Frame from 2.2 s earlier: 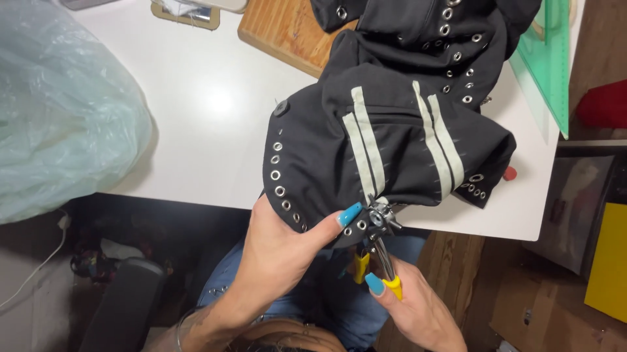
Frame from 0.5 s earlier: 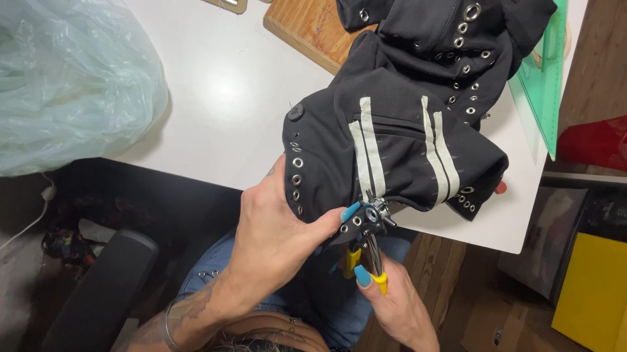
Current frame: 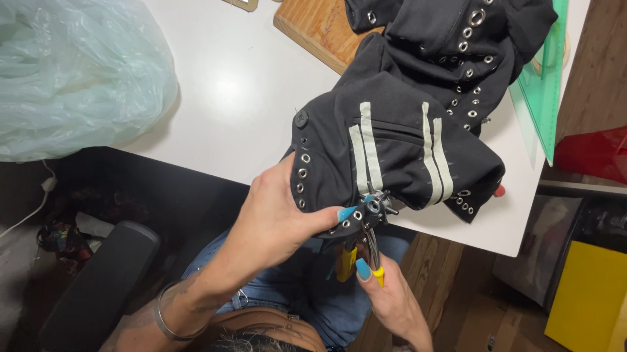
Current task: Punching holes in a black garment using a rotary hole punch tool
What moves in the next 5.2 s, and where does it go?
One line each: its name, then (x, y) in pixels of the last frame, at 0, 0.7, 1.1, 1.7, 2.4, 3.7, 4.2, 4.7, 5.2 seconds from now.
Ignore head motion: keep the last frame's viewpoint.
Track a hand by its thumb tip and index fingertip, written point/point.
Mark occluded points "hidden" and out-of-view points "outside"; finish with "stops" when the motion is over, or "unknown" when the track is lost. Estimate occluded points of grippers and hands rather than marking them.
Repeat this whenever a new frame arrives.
black garment with metal eyelets and tape strips: (404, 107) (408, 106) (414, 109) (414, 114) (411, 116) (405, 117) (406, 119) (412, 125) (405, 125)
yellow-handled rotary hole punch: (366, 240) (377, 251) (378, 252) (376, 251) (375, 254) (374, 254) (374, 254) (371, 259) (363, 262)
left hand: (344, 211)/(325, 184) (367, 195)/(376, 188) (378, 202)/(365, 168) (356, 211)/(309, 225) (356, 217)/(318, 223) (356, 216)/(335, 216) (358, 219)/(317, 220) (363, 228)/(338, 229) (353, 219)/(346, 211)
right hand: (360, 266)/(363, 278) (359, 276)/(359, 284) (363, 276)/(345, 274) (365, 278)/(348, 271) (366, 280)/(346, 268) (362, 278)/(345, 283) (349, 277)/(352, 281) (331, 270)/(349, 286) (322, 275)/(336, 288)

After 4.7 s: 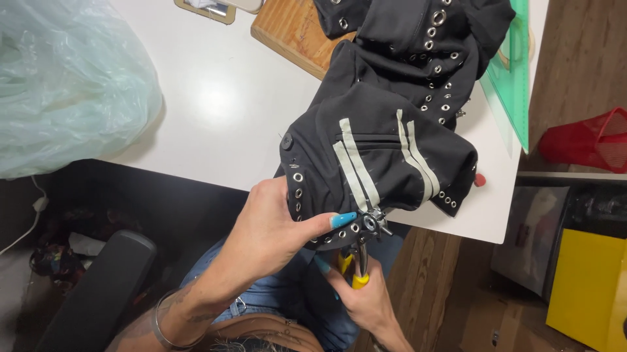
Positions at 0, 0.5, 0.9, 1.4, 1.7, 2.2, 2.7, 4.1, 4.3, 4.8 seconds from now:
black garment with metal eyelets and tape strips: (380, 115) (373, 115) (367, 117) (373, 111) (371, 111) (369, 113) (363, 114) stops
yellow-handled rotary hole punch: (359, 251) (351, 254) (348, 256) (348, 249) (347, 255) (345, 247) (344, 244) (349, 241) stops
left hand: (343, 216)/(320, 219) (333, 207)/(326, 202) (335, 193)/(332, 161) (325, 192)/(311, 161) (318, 191)/(300, 152) (315, 199)/(290, 158) (310, 205)/(286, 162) (316, 196)/(308, 172) (317, 197)/(306, 176) (318, 196)/(308, 181)
right hand: (321, 265)/(340, 279) (312, 270)/(327, 282) (307, 274)/(320, 283) (314, 272)/(324, 254) (321, 276)/(313, 261) (322, 267)/(315, 258) (328, 268)/(315, 255) (327, 257)/(335, 272) (330, 257)/(337, 275) (338, 265)/(337, 251)

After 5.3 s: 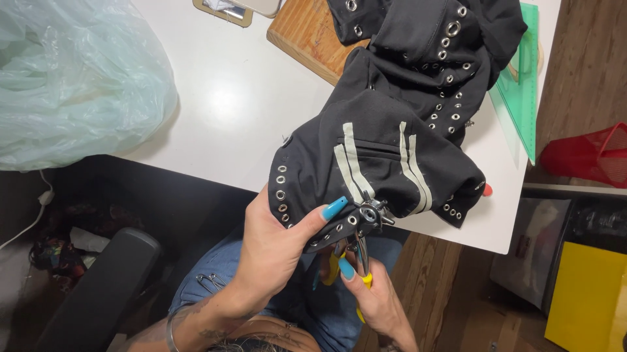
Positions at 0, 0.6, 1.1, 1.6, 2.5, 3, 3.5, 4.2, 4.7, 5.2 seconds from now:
black garment with metal eyelets and tape strips: (383, 122) (383, 124) (378, 130) (379, 127) (384, 129) (384, 129) (381, 130) (385, 136) (380, 136) (381, 131)
left hand: (334, 204)/(321, 184) (326, 210)/(289, 207) (318, 217)/(278, 206) (325, 215)/(311, 177) (341, 214)/(321, 175) (336, 215)/(318, 174) (334, 214)/(317, 170) (344, 217)/(327, 172) (339, 288)/(323, 263) (363, 254)/(339, 261)
right hand: (345, 270)/(347, 259) (337, 262)/(329, 267) (334, 267)/(322, 273) (340, 266)/(334, 254) (346, 271)/(335, 269) (342, 270)/(331, 277) (339, 268)/(347, 290) (328, 269)/(342, 283) (322, 272)/(342, 292) (329, 271)/(348, 284)

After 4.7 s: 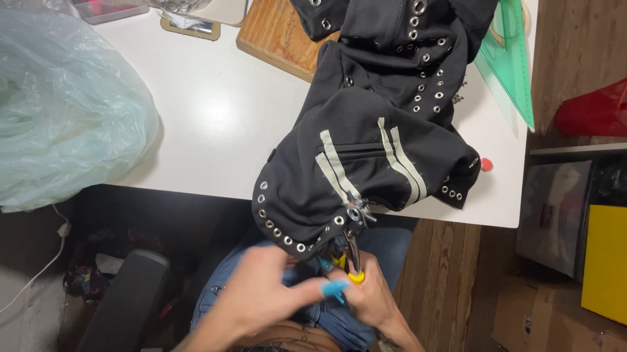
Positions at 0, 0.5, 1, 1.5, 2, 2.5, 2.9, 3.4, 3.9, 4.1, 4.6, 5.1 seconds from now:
black garment with metal eyelets and tape strips: (361, 124) (360, 119) (363, 124) (355, 131) (356, 131) (356, 132) (344, 134) (344, 133) (342, 133) (341, 134) (342, 133) (340, 128)
yellow-handled rotary hole punch: (351, 247) (347, 234) (354, 241) (342, 251) (339, 254) (358, 258) (349, 258) (340, 257) (337, 257) (339, 258) (339, 257) (333, 254)
left hand: (337, 281)/(321, 258) (360, 245)/(339, 254) (371, 253)/(352, 274) (370, 273)/(352, 281) (357, 279)/(366, 264) (303, 209)/(306, 181) (305, 208)/(305, 180) (296, 207)/(297, 188) (296, 219)/(296, 213) (307, 228)/(297, 221) (305, 231)/(295, 239) (291, 217)/(265, 183)
right hand: (324, 267)/(346, 285) (333, 265)/(353, 276) (323, 297)/(325, 280) (303, 299)/(306, 303) (316, 301)/(328, 267) (346, 289)/(361, 295) (333, 285)/(342, 291) (321, 281)/(316, 266) (322, 282)/(315, 279) (324, 281)/(318, 276) (323, 282)/(315, 280) (320, 273)/(321, 275)

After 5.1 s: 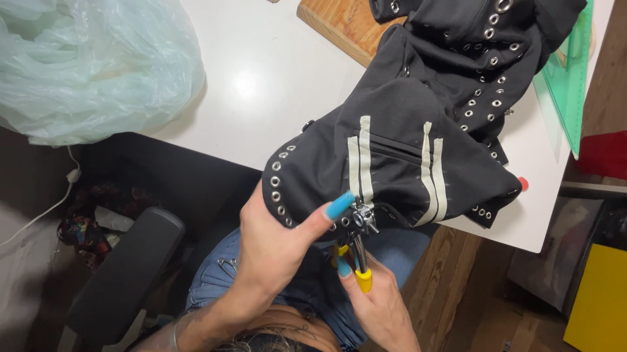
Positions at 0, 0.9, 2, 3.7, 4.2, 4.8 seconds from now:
black garment with metal eyelets and tape strips: (404, 119) (397, 123) (503, 114) (470, 118) (469, 119) (466, 123)
yellow-handled rotary hole punch: (357, 249) (353, 252) (620, 311) outside (577, 292) (609, 315)
left hand: (339, 204)/(312, 164) (323, 203)/(309, 187) (451, 140)/(466, 124) (438, 209)/(449, 195) (420, 209)/(437, 206) (422, 204)/(434, 195)
right hand: (343, 265)/(339, 268) (340, 271)/(354, 292) (571, 343)/(527, 294) (603, 325)/(583, 286) (550, 313)/(506, 264) (555, 326)/(540, 285)

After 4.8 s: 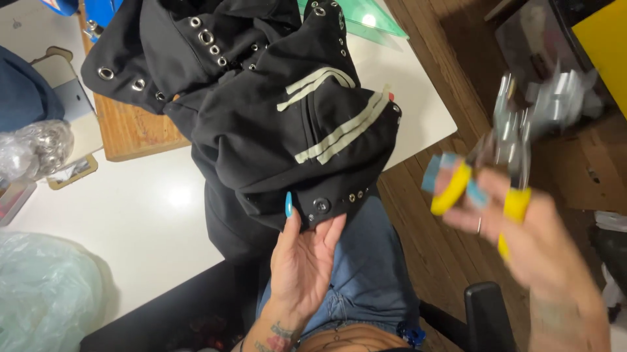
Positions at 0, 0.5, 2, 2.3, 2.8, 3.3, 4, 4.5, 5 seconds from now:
black garment with metal eyelets and tape strips: (269, 125) (272, 129) (252, 135) (250, 137) (255, 144) (244, 151) (243, 153) (256, 160) (253, 162)
yellow-handled rotary hole punch: (500, 161) (373, 265) (356, 250) (360, 249) (349, 256) (348, 249) (341, 248) (345, 243) (346, 245)
left hand: (294, 210)/(310, 186) (295, 215)/(313, 194) (303, 206)/(281, 188) (307, 214)/(284, 196) (297, 232)/(289, 212) (293, 218)/(273, 203) (286, 222)/(274, 211) (295, 243)/(289, 225) (286, 221)/(267, 199)
right hand: (467, 209)/(441, 179) (368, 294)/(375, 305) (352, 276)/(346, 253) (354, 274)/(347, 260) (340, 276)/(340, 263) (343, 279)/(336, 254) (337, 276)/(339, 273) (337, 268)/(331, 251) (332, 266)/(333, 248)

